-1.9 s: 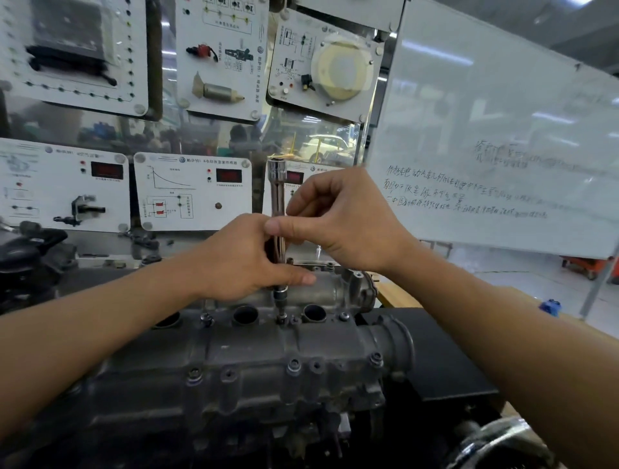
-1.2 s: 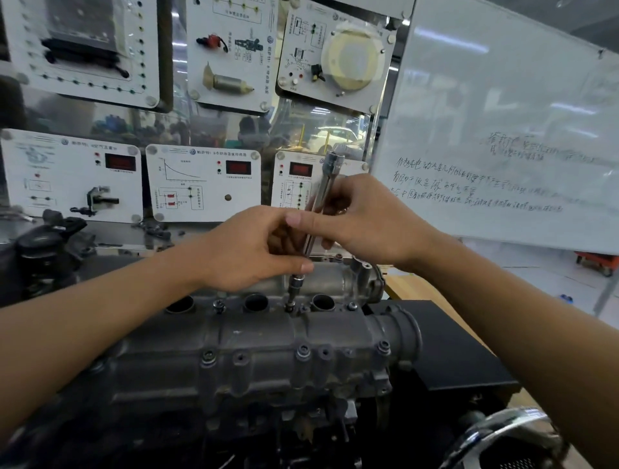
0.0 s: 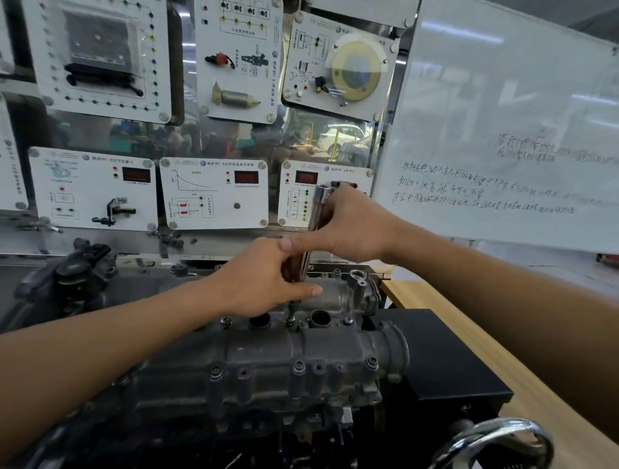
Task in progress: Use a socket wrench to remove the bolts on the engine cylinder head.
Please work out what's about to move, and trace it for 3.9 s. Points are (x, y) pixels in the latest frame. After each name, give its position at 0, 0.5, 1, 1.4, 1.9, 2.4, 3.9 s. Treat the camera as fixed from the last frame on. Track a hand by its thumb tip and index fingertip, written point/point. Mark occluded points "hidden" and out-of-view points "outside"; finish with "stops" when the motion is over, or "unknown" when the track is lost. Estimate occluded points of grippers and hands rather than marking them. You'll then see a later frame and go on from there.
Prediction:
chrome socket extension bar: (308, 247) (300, 250) (299, 248) (304, 250) (341, 223) (364, 256) (364, 255)
left hand: (326, 288)/(322, 278) (321, 280)/(309, 271) (326, 275)/(313, 268) (320, 271)/(309, 258) (357, 263)/(336, 264) (379, 281)/(350, 284) (371, 276)/(378, 262)
right hand: (281, 246)/(314, 247) (277, 237)/(310, 247) (287, 231)/(319, 252) (292, 232)/(310, 246) (314, 175)/(336, 212) (343, 205)/(366, 239) (355, 234)/(357, 234)

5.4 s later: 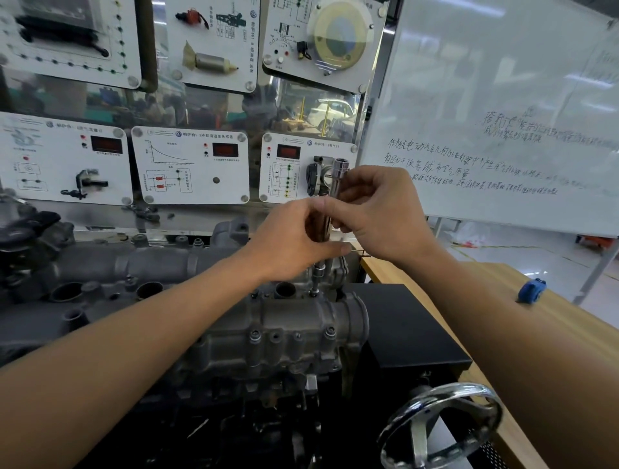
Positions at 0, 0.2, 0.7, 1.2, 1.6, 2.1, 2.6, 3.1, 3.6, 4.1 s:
chrome socket extension bar: (327, 222) (327, 221) (333, 224) (330, 223) (334, 224) (330, 225) (323, 185) (293, 191) (271, 215) (497, 363)
left hand: (352, 245)/(345, 223) (332, 245)/(338, 237) (332, 250)/(341, 241) (333, 246)/(338, 240) (334, 250)/(348, 237) (331, 255)/(343, 248) (328, 215)/(333, 209) (295, 222)/(299, 220) (276, 260)/(288, 250) (492, 397)/(502, 403)
right hand: (314, 200)/(332, 192) (330, 202)/(319, 189) (334, 200)/(326, 184) (330, 198)/(323, 183) (333, 200)/(325, 180) (326, 202)/(320, 189) (325, 152)/(324, 156) (293, 155)/(290, 158) (265, 167)/(264, 167) (513, 293)/(506, 309)

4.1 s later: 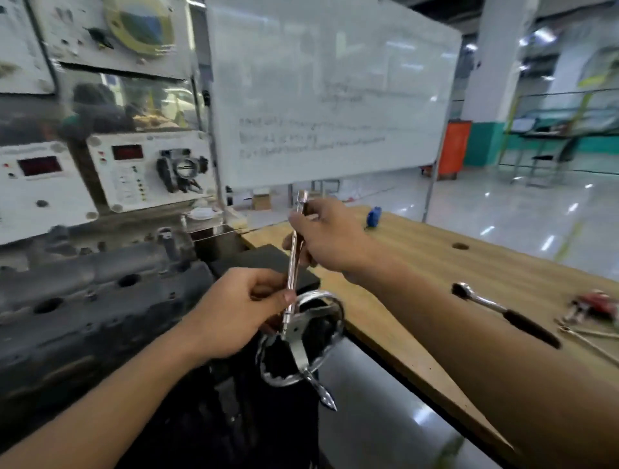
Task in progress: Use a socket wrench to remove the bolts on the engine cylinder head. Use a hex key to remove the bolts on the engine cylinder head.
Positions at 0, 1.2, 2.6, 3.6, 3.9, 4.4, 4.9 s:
chrome socket extension bar: (294, 266) (422, 304) hidden hidden hidden hidden hidden
L-shaped hex key: hidden (490, 356) (71, 192) (138, 205) (133, 204) (126, 200) (130, 198)
steel hex-socket bolt: hidden hidden (77, 240) (135, 237) stops
left hand: (293, 289)/(300, 290) (422, 314)/(406, 303) (86, 142)/(89, 148) (141, 158)/(129, 162) (137, 168)/(117, 173) (138, 160)/(127, 179) (117, 161)/(143, 169)
right hand: (293, 214)/(293, 227) (492, 353)/(495, 347) (70, 182)/(69, 191) (129, 193)/(130, 205) (130, 195)/(135, 208) (123, 200)/(123, 210) (127, 202)/(125, 212)

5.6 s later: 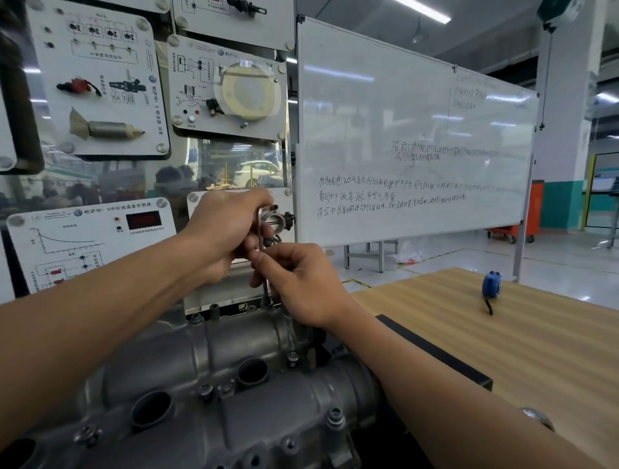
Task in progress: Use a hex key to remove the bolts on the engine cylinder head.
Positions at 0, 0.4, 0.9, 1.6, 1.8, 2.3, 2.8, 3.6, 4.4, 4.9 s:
left hand: (270, 197)/(269, 211) (260, 203)/(283, 207) (272, 195)/(271, 207) (290, 196)/(279, 210) (280, 193)/(270, 207) (268, 202)/(287, 208) (282, 193)/(261, 213) (294, 195)/(274, 220) (256, 203)/(275, 212) (278, 189)/(270, 213)
right hand: (256, 253)/(255, 278) (265, 244)/(259, 274) (259, 246)/(256, 279) (263, 244)/(258, 278) (259, 246)/(255, 279) (271, 240)/(262, 273) (258, 252)/(255, 280) (266, 249)/(260, 279) (265, 245)/(260, 277) (262, 250)/(255, 279)

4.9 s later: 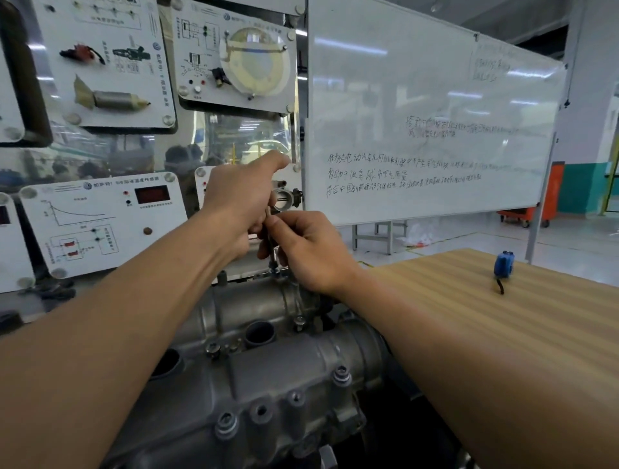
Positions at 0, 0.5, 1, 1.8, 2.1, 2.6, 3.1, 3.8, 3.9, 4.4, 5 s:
L-shaped hex key: (269, 220) (279, 213) (272, 216) (274, 213) (270, 214) (278, 213) stops
left hand: (286, 153)/(278, 179) (269, 165)/(286, 176) (300, 153)/(287, 185) (305, 160)/(292, 180) (284, 157)/(279, 185) (288, 161)/(293, 172) (276, 161)/(279, 186) (312, 152)/(287, 180) (297, 149)/(279, 180) (275, 160)/(301, 169) (273, 158)/(285, 181)
right hand: (270, 217)/(263, 246) (276, 204)/(270, 241) (273, 212)/(263, 243) (277, 207)/(269, 240) (270, 207)/(264, 244) (278, 198)/(269, 239) (274, 201)/(267, 242) (276, 206)/(269, 240) (273, 207)/(264, 242) (288, 211)/(273, 240) (279, 209)/(267, 238)

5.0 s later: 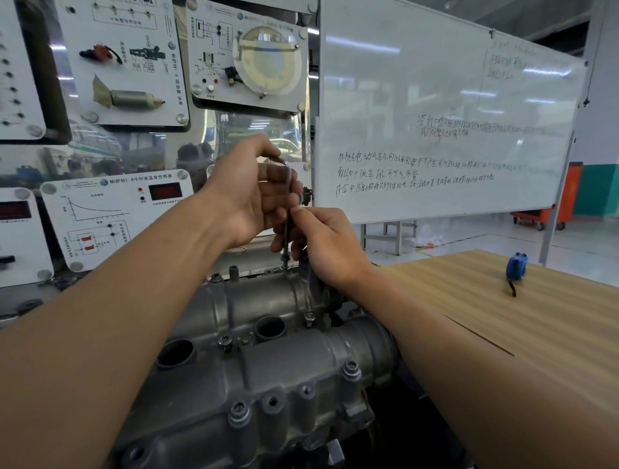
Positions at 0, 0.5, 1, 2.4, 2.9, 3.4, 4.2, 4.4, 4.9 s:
left hand: (286, 157)/(297, 179) (321, 151)/(308, 165) (278, 158)/(282, 173) (326, 151)/(303, 172) (274, 156)/(291, 181) (313, 150)/(292, 177) (320, 153)/(298, 176) (305, 145)/(291, 179) (287, 155)/(309, 174)
right hand: (291, 207)/(278, 235) (291, 211)/(275, 230) (288, 209)/(276, 236) (281, 215)/(270, 225) (278, 215)/(273, 239) (286, 214)/(273, 236) (288, 206)/(275, 235) (283, 210)/(273, 239) (291, 208)/(279, 235)

